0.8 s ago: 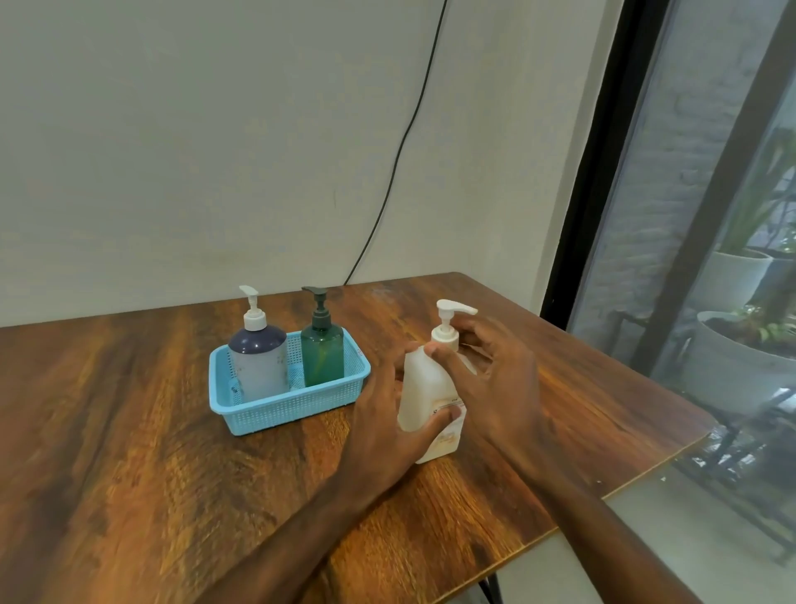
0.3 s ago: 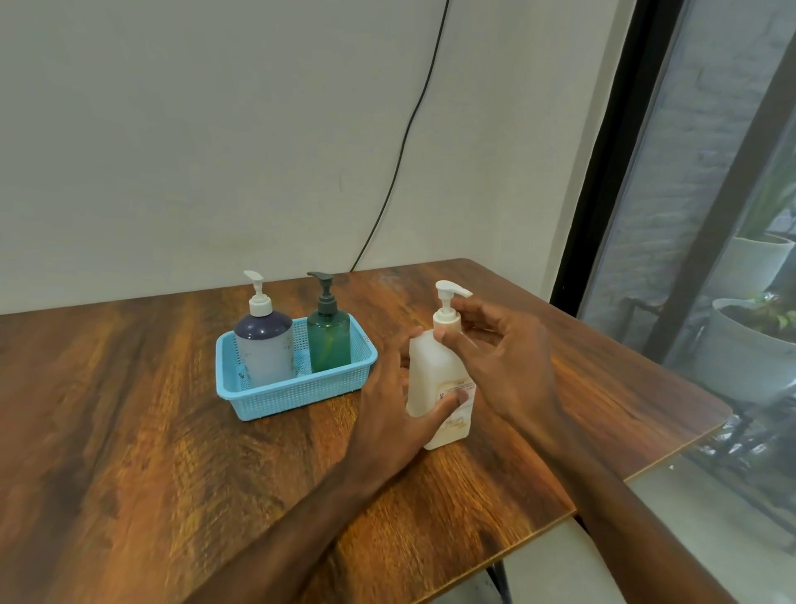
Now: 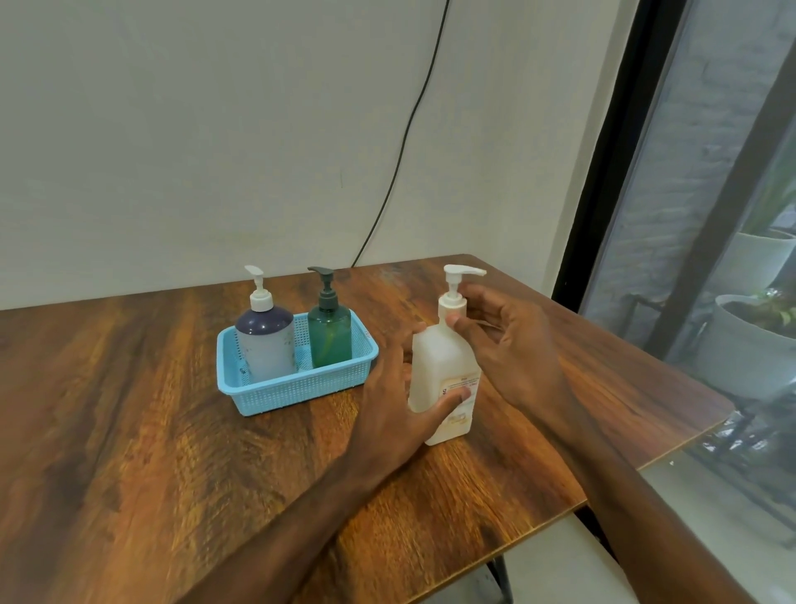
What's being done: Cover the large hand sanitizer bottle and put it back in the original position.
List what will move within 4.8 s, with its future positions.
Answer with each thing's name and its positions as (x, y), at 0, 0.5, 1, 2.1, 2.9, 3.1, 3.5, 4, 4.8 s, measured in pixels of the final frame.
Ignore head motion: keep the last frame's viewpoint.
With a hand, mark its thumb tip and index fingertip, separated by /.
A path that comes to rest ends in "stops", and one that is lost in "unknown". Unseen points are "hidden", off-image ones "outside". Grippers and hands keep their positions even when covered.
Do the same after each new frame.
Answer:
white pump cap of the large sanitizer bottle: (454, 288) (454, 299) (458, 301) stops
left hand: (468, 388)/(418, 323) (471, 391)/(419, 322) (470, 391)/(423, 324) (479, 329)/(469, 311) (461, 334)/(467, 305) (466, 333)/(476, 305) (459, 334)/(463, 288) (465, 336)/(461, 310) (473, 341)/(459, 290)
right hand: (453, 316)/(456, 280) (447, 327)/(462, 288) (436, 328)/(468, 302) (437, 352)/(452, 329) stops

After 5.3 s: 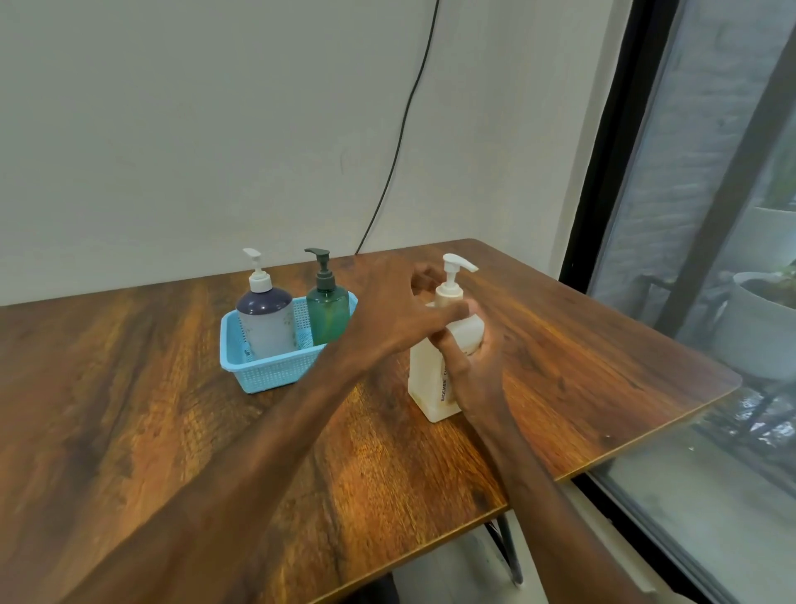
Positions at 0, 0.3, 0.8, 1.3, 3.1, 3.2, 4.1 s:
large translucent white sanitizer bottle: (443, 361) (443, 362) (446, 360) (445, 361) (486, 247) (491, 231) (480, 217)
white pump cap of the large sanitizer bottle: (451, 275) (450, 275) (451, 275) (450, 277) (493, 196) (496, 185) (485, 192)
left hand: (469, 302)/(450, 275) (462, 303)/(461, 294) (459, 305)/(460, 292) (405, 311)/(394, 298) unknown
right hand: (431, 323)/(448, 300) (434, 323)/(441, 303) (431, 326)/(439, 310) (423, 361)/(454, 318) (473, 253)/(495, 239) (476, 234)/(500, 228) (468, 220)/(486, 221)

